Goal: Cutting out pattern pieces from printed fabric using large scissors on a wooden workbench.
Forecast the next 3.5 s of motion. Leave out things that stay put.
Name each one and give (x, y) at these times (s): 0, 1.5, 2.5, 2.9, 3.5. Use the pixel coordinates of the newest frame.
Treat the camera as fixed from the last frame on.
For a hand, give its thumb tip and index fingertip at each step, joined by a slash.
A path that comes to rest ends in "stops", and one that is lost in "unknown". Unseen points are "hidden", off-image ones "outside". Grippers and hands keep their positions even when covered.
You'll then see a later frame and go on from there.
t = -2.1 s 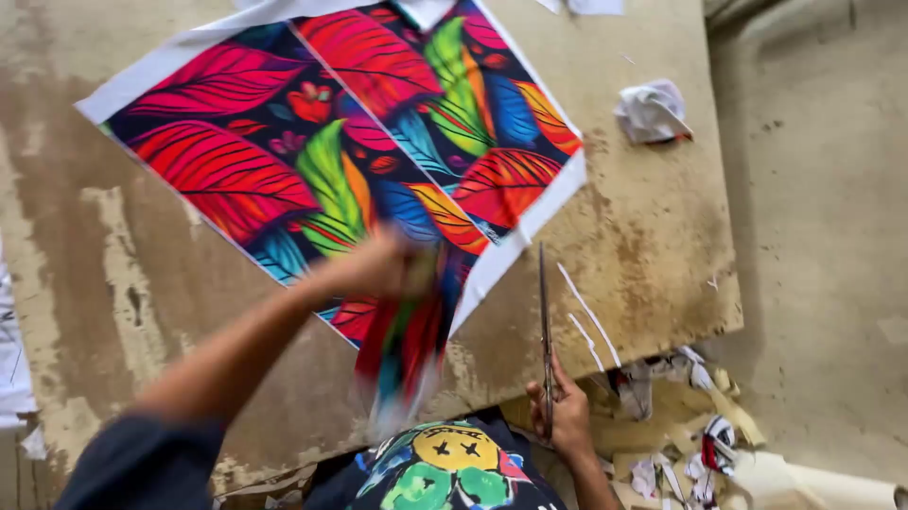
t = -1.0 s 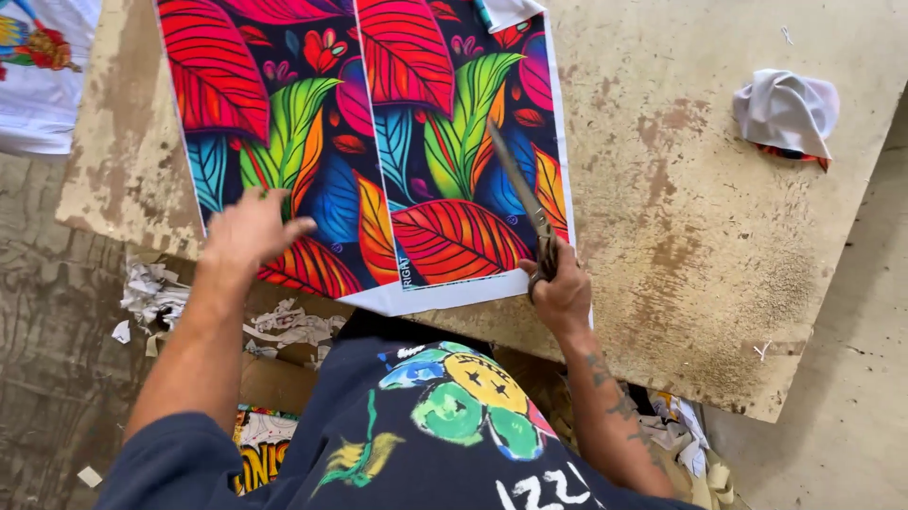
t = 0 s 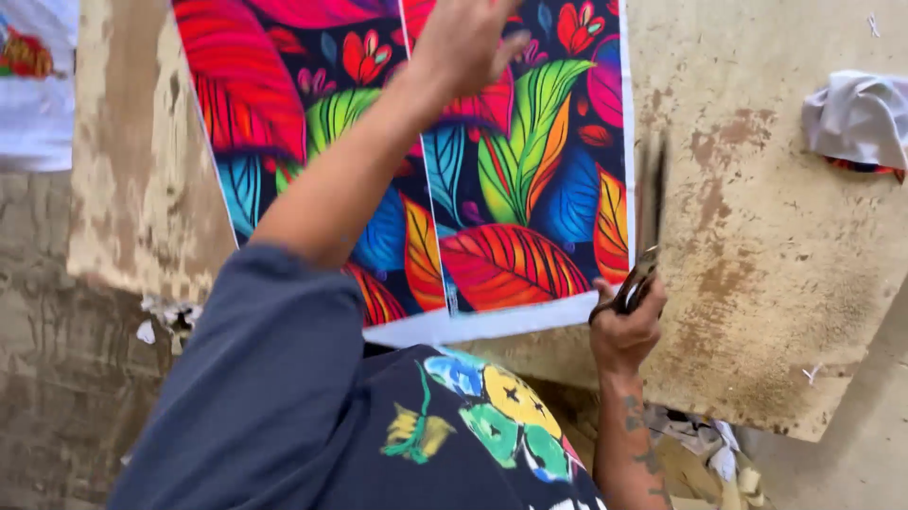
large metal scissors: (645, 248) (495, 376) (485, 345) (482, 322) (472, 276)
leaf-print fabric panel: (525, 156) (588, 217) stops
leaf-print fabric panel: (291, 127) (435, 312) (357, 305) (354, 295) (347, 246)
left hand: (506, 67)/(514, 12) (459, 324)/(415, 282) (464, 327)/(414, 283) (462, 329)/(416, 280) (437, 314)/(437, 287)
right hand: (593, 274)/(651, 267) (493, 453)/(509, 388) (469, 411)/(499, 356) (464, 381)/(496, 329) (454, 339)/(482, 288)

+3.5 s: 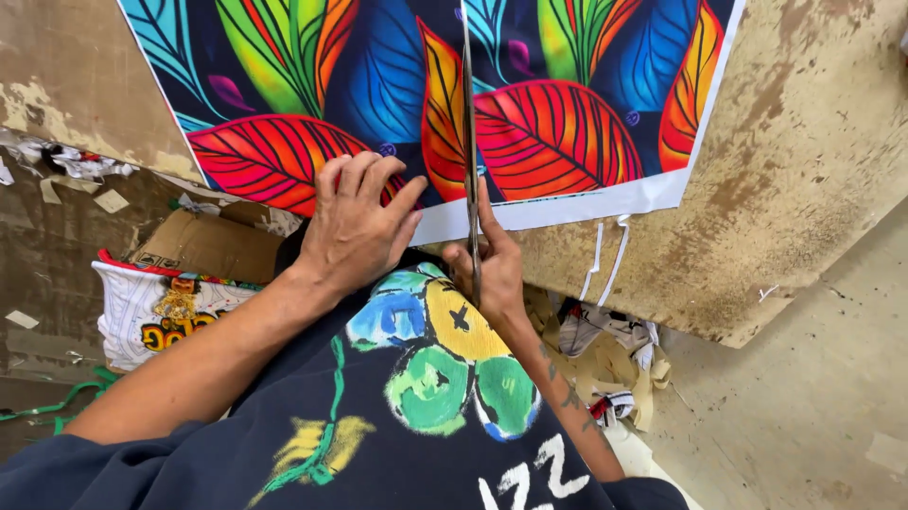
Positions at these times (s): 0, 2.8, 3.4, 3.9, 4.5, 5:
large metal scissors: (471, 170) outside (643, 314) (552, 360) (573, 397) (515, 368)
leaf-print fabric panel: (589, 92) (589, 92) (589, 92) (432, 65) (446, 165) (455, 172)
leaf-print fabric panel: (305, 99) hidden outside hidden hidden hidden
thin white fabric strips: (606, 262) (606, 262) (606, 262) (606, 262) (588, 308) hidden
right hand: (442, 249)/(478, 186) outside (614, 332)/(656, 313) (536, 394)/(562, 361) (545, 430)/(574, 402) (495, 414)/(523, 384)

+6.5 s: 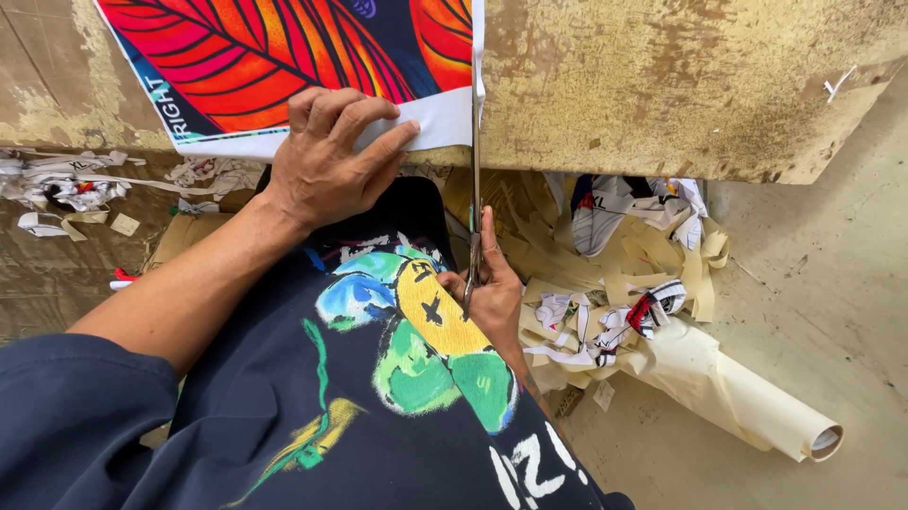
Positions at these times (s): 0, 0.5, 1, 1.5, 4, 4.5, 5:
large metal scissors: (475, 205) (469, 171) (466, 131) (458, 75) outside outside outside
leaf-print fabric panel: (312, 50) (297, 34) outside outside hidden hidden outside
right hand: (437, 280)/(489, 216) (415, 249)/(480, 168) (414, 209)/(478, 133) (406, 161)/(475, 82) outside outside outside

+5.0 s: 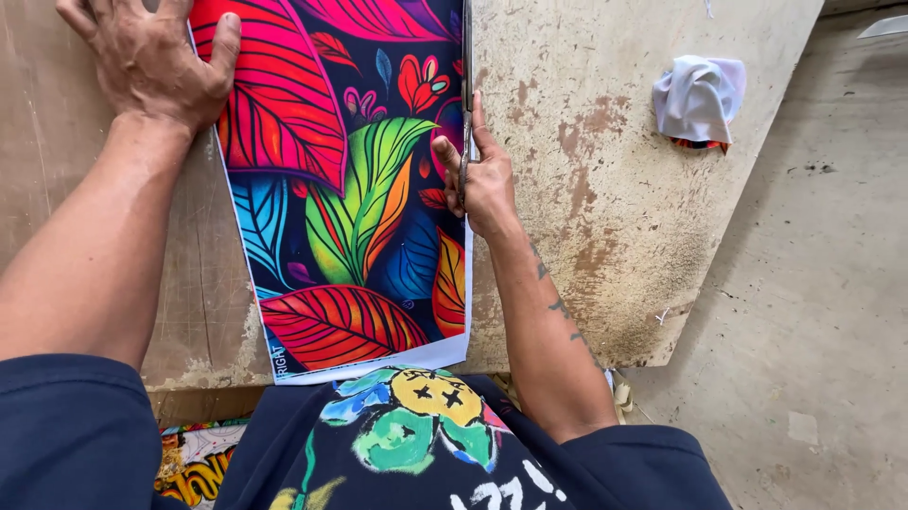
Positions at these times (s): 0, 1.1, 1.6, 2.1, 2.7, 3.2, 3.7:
large metal scissors: (465, 106) (554, 343) (575, 302) (599, 257) (581, 314) stops
leaf-print fabric panel: (348, 177) (444, 145) outside outside outside hidden hidden
floral fabric panel marked LEFT: hidden outside outside outside (456, 121) (463, 88) (361, 97)
left hand: (225, 13)/outside (500, 90)/(508, 103) unknown
right hand: (434, 139)/(481, 93) (522, 370)/(557, 349) unknown

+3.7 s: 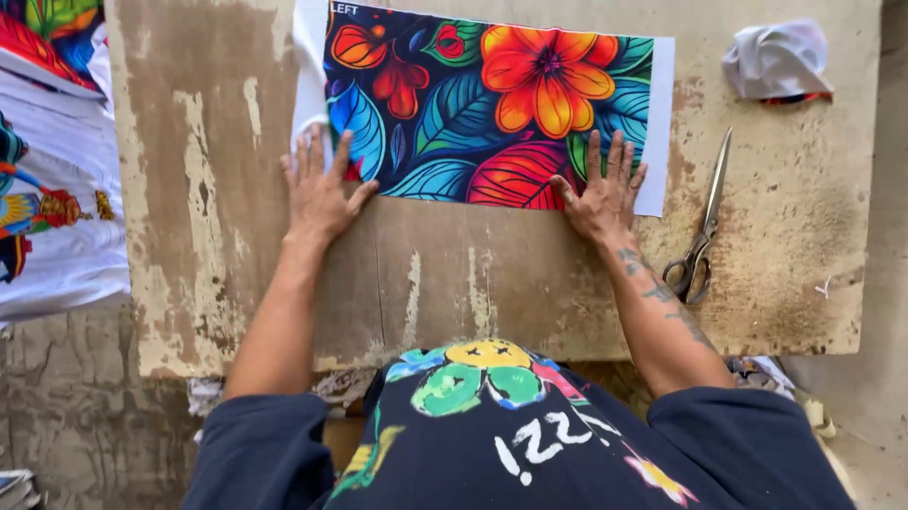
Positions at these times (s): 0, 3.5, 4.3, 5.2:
floral fabric panel marked LEFT: (482, 113) (455, 209) (455, 209) hidden
leaf-print fabric panel marked RIGHT: hidden hidden (459, 191) (461, 224)

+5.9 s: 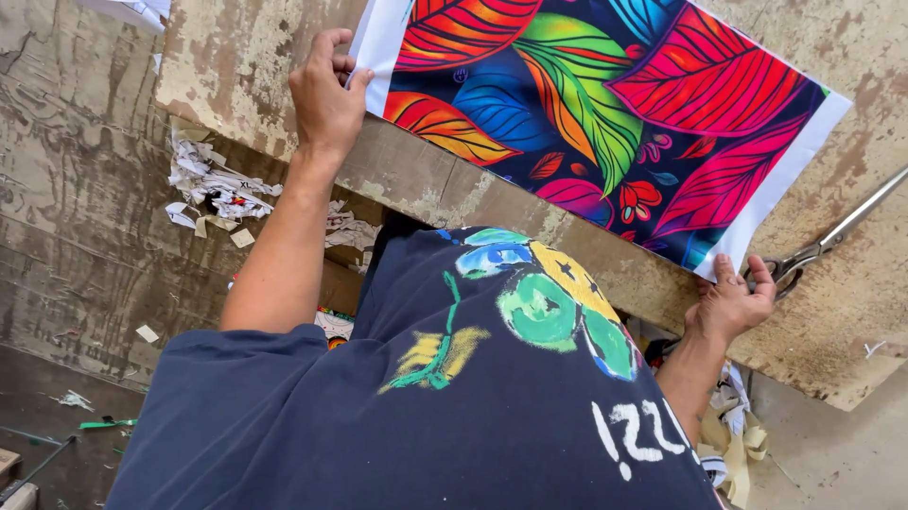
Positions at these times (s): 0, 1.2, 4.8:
leaf-print fabric panel marked RIGHT: (596, 120) (625, 132) (595, 114)
right hand: (725, 252)/(752, 258) (718, 254)/(748, 258) outside

